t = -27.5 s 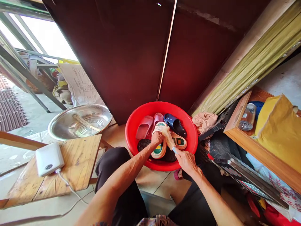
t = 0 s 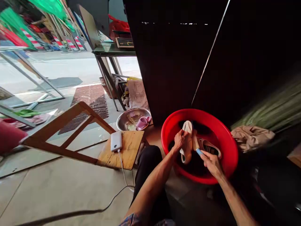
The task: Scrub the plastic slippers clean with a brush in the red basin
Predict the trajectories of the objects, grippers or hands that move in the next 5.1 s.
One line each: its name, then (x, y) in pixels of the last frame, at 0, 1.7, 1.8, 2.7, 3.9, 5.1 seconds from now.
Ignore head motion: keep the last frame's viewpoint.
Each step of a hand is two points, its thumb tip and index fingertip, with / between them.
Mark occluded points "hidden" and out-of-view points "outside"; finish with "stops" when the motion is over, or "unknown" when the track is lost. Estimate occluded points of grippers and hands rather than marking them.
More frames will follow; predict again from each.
scrub brush with blue handle: (197, 146) hidden (206, 160) (204, 131) (188, 140) (186, 141)
cream slipper with green striped insole: (187, 141) (188, 138) (188, 137) (196, 138) (184, 143) hidden
left hand: (187, 134)/(186, 136) (185, 142)/(184, 142) (186, 140)/(184, 140) (197, 146)/(196, 148) (182, 143)/(176, 143) unknown

